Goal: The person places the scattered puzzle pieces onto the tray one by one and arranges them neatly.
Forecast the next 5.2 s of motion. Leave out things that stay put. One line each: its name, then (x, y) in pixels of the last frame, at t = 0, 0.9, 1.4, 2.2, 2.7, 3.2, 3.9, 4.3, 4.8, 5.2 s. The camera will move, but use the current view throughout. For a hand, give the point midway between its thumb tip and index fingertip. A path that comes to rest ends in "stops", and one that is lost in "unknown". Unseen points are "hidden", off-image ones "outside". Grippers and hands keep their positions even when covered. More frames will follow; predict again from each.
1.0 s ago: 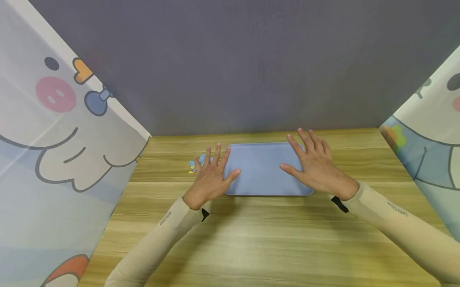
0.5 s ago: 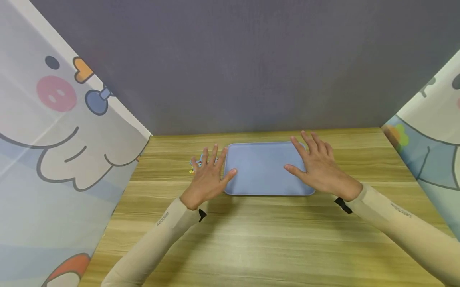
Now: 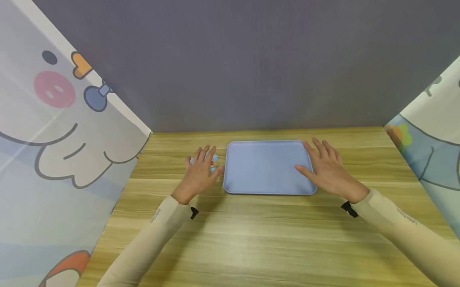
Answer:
light blue puzzle piece with dark mark: hidden (205, 169) (205, 169) (206, 168) (206, 171) (207, 170) (213, 164) (219, 160) (229, 156) (237, 156)
left hand: (217, 158) (202, 170) (206, 172) (205, 174) (206, 175) (207, 176) (210, 168) (219, 161) (229, 157) (235, 157)
right hand: (304, 154) (315, 172) (317, 177) stops

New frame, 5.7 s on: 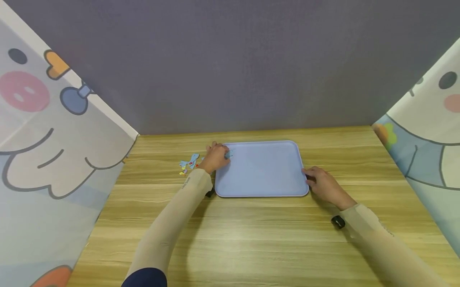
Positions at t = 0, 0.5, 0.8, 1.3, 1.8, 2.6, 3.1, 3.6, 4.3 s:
left hand: (226, 160) (232, 157) (229, 158) (231, 158) (228, 154) (197, 160) (196, 170) (200, 169) (200, 172)

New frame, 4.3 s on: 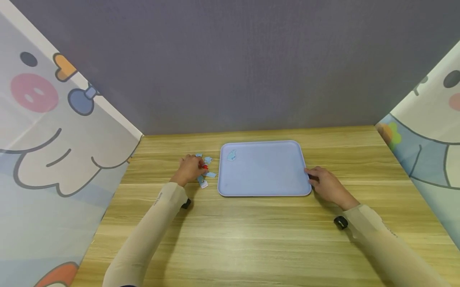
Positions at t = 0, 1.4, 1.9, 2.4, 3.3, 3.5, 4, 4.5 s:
red and yellow puzzle piece: (205, 167) (206, 161) (211, 157) (223, 155) (240, 157) stops
left hand: (203, 171) (205, 163) (212, 159) (222, 158) (240, 160) (240, 159) (242, 158) (228, 154)

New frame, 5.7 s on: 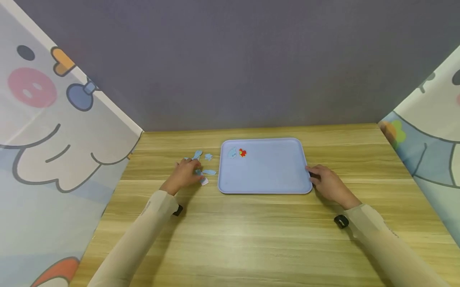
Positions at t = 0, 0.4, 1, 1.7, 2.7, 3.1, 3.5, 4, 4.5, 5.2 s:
blue and white puzzle piece: (203, 180) (203, 179) (202, 177) (208, 169) (240, 157) (248, 157) (255, 154) stops
left hand: (200, 175) (199, 180) (200, 180) (204, 173) (238, 160) (247, 158) (254, 155) (255, 157) (255, 157) (242, 154)

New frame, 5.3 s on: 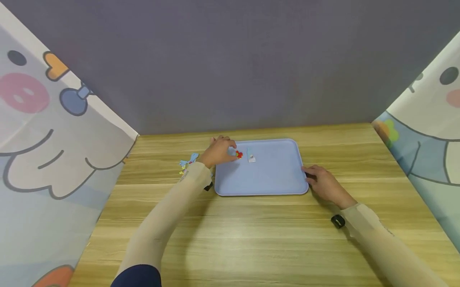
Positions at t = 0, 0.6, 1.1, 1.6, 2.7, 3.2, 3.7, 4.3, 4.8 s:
narrow light blue puzzle piece: hidden (206, 174) (206, 174) (206, 174) (204, 173) (203, 173) (203, 170) (212, 164) (223, 161)
left hand: (236, 155) (219, 157) (205, 161) (197, 169) (203, 174) (202, 174) (201, 172) (209, 169) (224, 164)

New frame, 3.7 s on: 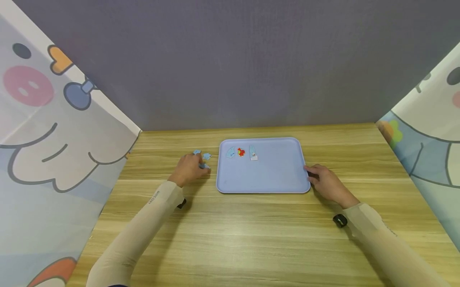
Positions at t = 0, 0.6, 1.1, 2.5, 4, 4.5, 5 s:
narrow light blue puzzle piece: (205, 167) (214, 162) (225, 159) (255, 153) (263, 152) stops
left hand: (203, 169) (211, 166) (226, 162) (257, 154) (246, 148) (228, 148) (208, 152)

